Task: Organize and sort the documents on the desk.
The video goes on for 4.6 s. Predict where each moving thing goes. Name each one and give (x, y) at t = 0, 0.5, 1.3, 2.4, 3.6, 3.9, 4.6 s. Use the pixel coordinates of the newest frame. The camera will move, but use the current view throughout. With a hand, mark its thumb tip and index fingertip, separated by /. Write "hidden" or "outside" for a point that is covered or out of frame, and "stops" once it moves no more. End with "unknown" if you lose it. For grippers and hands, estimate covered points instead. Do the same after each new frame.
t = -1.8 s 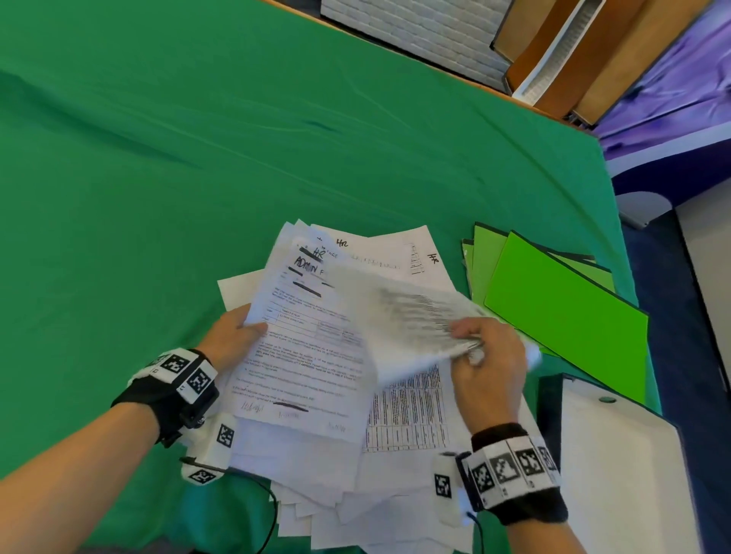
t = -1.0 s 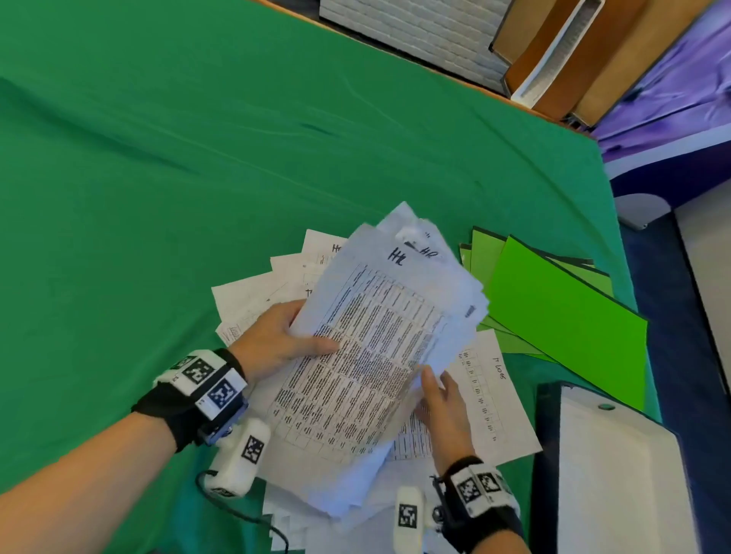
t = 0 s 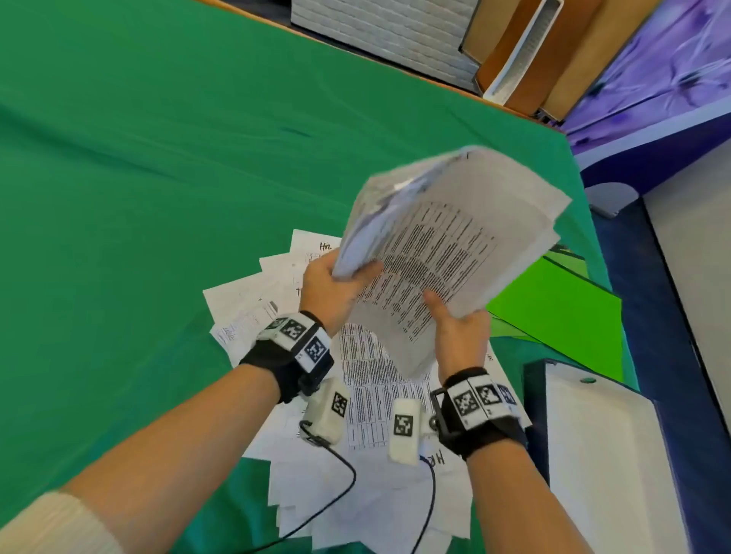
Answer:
stack of printed documents: (445, 251) (532, 287) (595, 343) (567, 377) (520, 392) (533, 405) (532, 395)
table sheet marked HR: (445, 257) (532, 293) (589, 345) (563, 377) (520, 392) (533, 405) (529, 395)
table sheet marked HR in bold: (377, 388) (377, 388) (392, 346) (392, 354) (395, 361) (400, 348) (443, 268)
left hand: (383, 266)/(373, 260) (321, 342)/(302, 351) (337, 359)/(323, 369) (377, 321)/(382, 308) (379, 309)/(383, 313) (392, 311)/(396, 293) (404, 240)/(399, 224)
right hand: (428, 289)/(445, 293) (529, 317)/(526, 331) (600, 370)/(605, 379) (575, 405)/(581, 403) (538, 413)/(549, 406) (555, 425)/(567, 423) (550, 412)/(559, 406)

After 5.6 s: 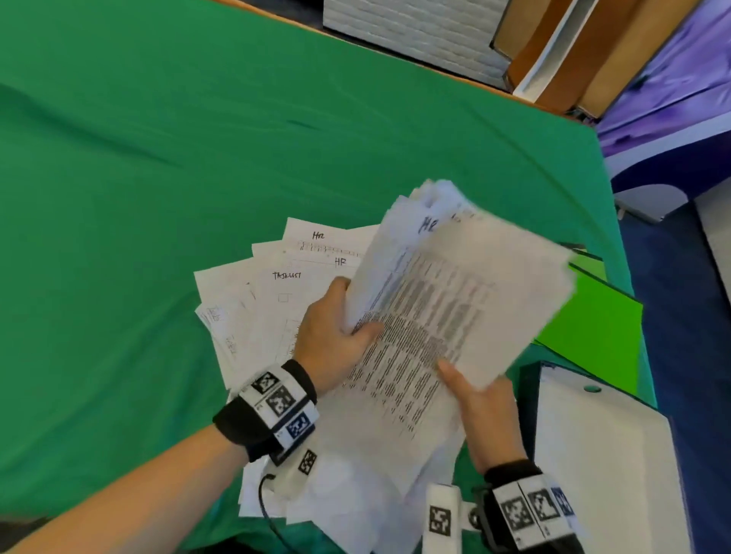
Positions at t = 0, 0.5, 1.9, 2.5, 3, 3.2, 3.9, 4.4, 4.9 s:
stack of printed documents: (440, 320) (434, 299) (586, 369) (473, 379) (393, 406) (395, 406) (437, 414) (445, 404) (449, 407)
table sheet marked HR in bold: (434, 326) (426, 305) (582, 369) hidden hidden hidden hidden hidden hidden
table sheets marked IT Logs: (340, 417) (340, 417) (341, 317) (382, 321) (371, 394) (381, 397) (452, 392) (466, 383) (462, 389)
left hand: (385, 322)/(361, 297) (377, 315)/(360, 283) (309, 286)/(315, 281) (342, 298)/(343, 309) (325, 343)/(320, 359) (339, 353)/(321, 358) (328, 338)/(311, 351) (345, 356)/(325, 345) (329, 260)/(314, 287)
right hand: (441, 362)/(449, 344) (438, 343)/(446, 325) (614, 399)/(617, 392) (450, 393)/(447, 392) (427, 394)/(449, 394) (447, 399)/(453, 402) (512, 415)/(501, 419) (520, 407)/(511, 406) (519, 410)/(522, 400)

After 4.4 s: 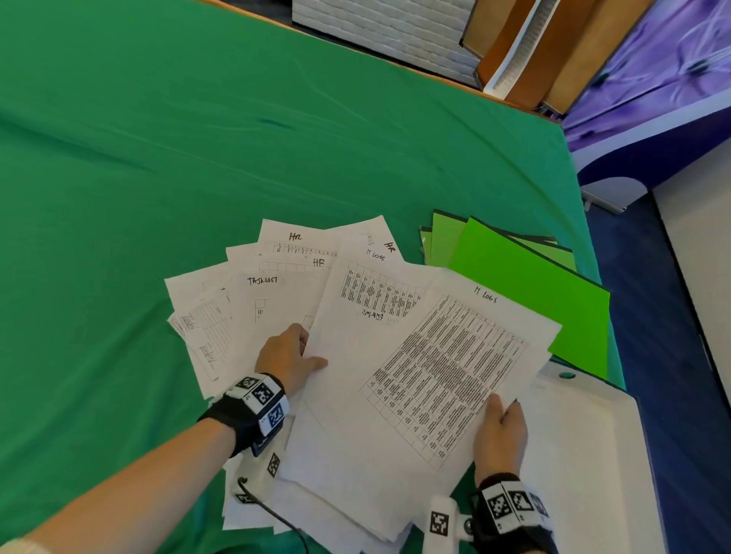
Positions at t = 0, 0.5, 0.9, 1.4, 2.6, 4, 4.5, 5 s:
stack of printed documents: (428, 400) (432, 402) (434, 391) (402, 401) (411, 391) (419, 290) (462, 382) (425, 251)
table sheets marked IT Logs: (448, 377) (444, 383) (481, 346) (485, 344) (448, 307) (442, 225) hidden hidden
sheet marked Admin Forms: hidden (319, 310) (372, 367) (386, 388) (406, 396) (402, 308) (405, 290) (408, 270)
left hand: (326, 358)/(306, 348) (306, 262)/(291, 290) (444, 401)/(423, 409) (339, 283)/(297, 253) (375, 362)/(330, 329) (357, 302)/(347, 280) (412, 346)/(395, 346) (363, 272)/(357, 246)
right hand: (500, 398)/(491, 398) (499, 401)/(501, 391) (490, 381)/(469, 376) (455, 420)/(471, 402) (449, 403)/(461, 393) (426, 342)/(443, 317) unknown

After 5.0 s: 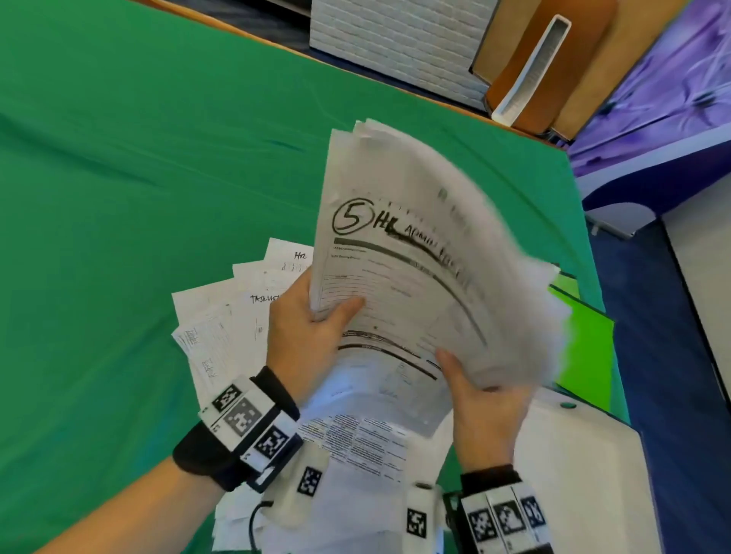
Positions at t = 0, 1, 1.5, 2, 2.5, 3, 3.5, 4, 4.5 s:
stack of printed documents: (423, 280) (446, 327) (340, 335) (254, 347) (257, 340) (269, 342) (269, 353) (267, 354) (250, 330)
sheet marked Admin Forms: (405, 297) (428, 338) (334, 346) (254, 353) (253, 346) (266, 348) (267, 357) (265, 358) (250, 330)
printed sheet marked HR: (360, 445) (360, 445) (360, 445) (338, 399) (326, 394) (362, 401) (359, 400) (382, 335) (206, 367)
left hand: (361, 298)/(356, 273) (379, 337)/(374, 304) (293, 336)/(292, 329) (218, 356)/(214, 343) (217, 348)/(216, 339) (231, 348)/(231, 335) (242, 347)/(235, 331) (233, 326)/(235, 323) (201, 302)/(234, 324)
right hand: (448, 349)/(507, 330) (430, 357)/(439, 349) (401, 349)/(409, 353) (414, 385)/(444, 387) (464, 358)/(466, 364) (463, 398)/(486, 375) (411, 412)/(447, 371) (501, 328)/(508, 322) (385, 333)/(380, 331)

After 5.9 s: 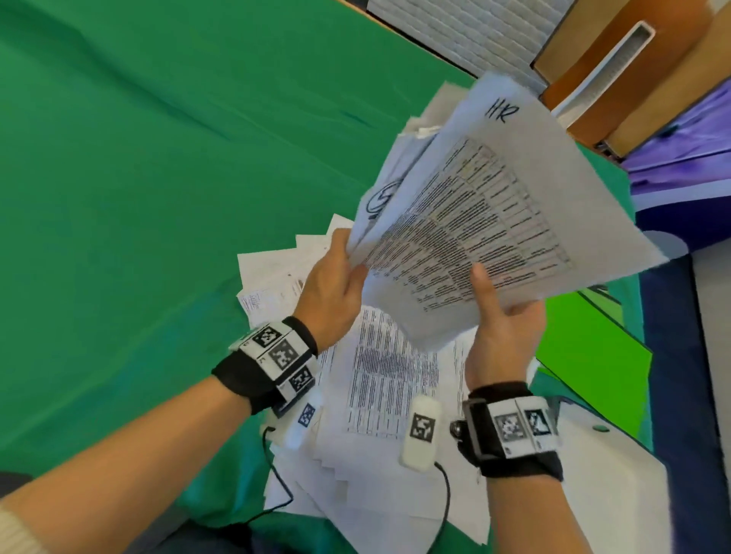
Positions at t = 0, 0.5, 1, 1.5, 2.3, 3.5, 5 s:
stack of printed documents: (474, 223) (357, 261) (278, 309) (300, 304) (337, 351) (372, 335) (440, 293)
printed sheet marked HR: (480, 223) (360, 258) (278, 307) (300, 302) (311, 290) hidden hidden
table sheets marked Tasklist: (388, 377) (388, 377) (395, 367) (507, 319) (380, 371) (374, 337) (443, 304)
left hand: (368, 264)/(361, 234) (313, 258)/(304, 239) (237, 303)/(225, 292) (260, 297)/(250, 280) (301, 341)/(289, 320) (344, 336)/(347, 296) (377, 231)/(377, 196)
right hand: (475, 274)/(497, 259) (467, 321)/(464, 338) (435, 386)/(453, 400) (548, 356)/(549, 349) (425, 398)/(419, 406) (394, 368)/(406, 364) (435, 340)/(456, 324)

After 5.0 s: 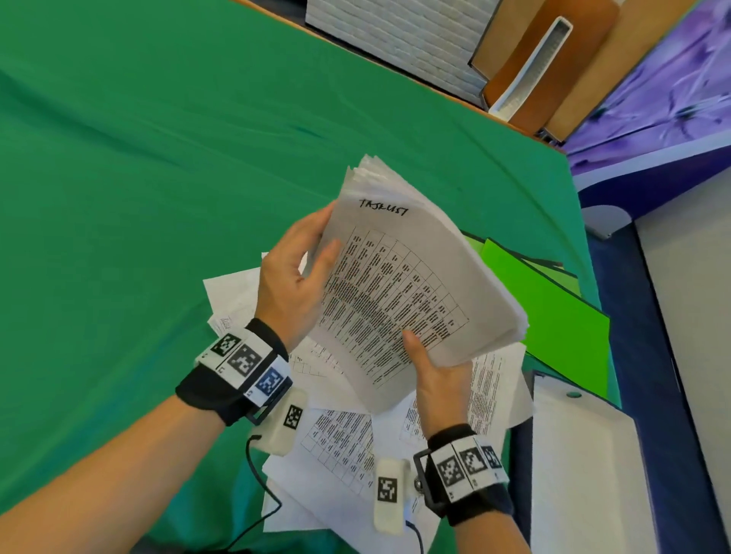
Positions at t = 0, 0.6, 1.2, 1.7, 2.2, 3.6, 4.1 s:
stack of printed documents: (405, 291) (394, 292) (391, 293) (404, 283) (319, 337) (301, 346) (301, 345)
table sheets marked Tasklist: (394, 303) (386, 303) (374, 323) (398, 289) (319, 337) (301, 346) (301, 345)
small bunch of printed table sheets: (485, 394) (485, 394) (485, 394) (485, 394) (452, 385) (449, 379) (460, 377)
left hand: (338, 241)/(333, 207) (311, 230)/(315, 229) (358, 264)/(346, 238) (351, 291)/(324, 252) (292, 318)/(285, 299) (275, 333)/(270, 317) (274, 334)/(270, 318)
right hand: (408, 336)/(424, 318) (407, 344)/(428, 319) (409, 340)/(419, 326) (399, 319)/(413, 302) (444, 365)/(470, 369) (473, 385)/(477, 410) (490, 397)/(484, 408)

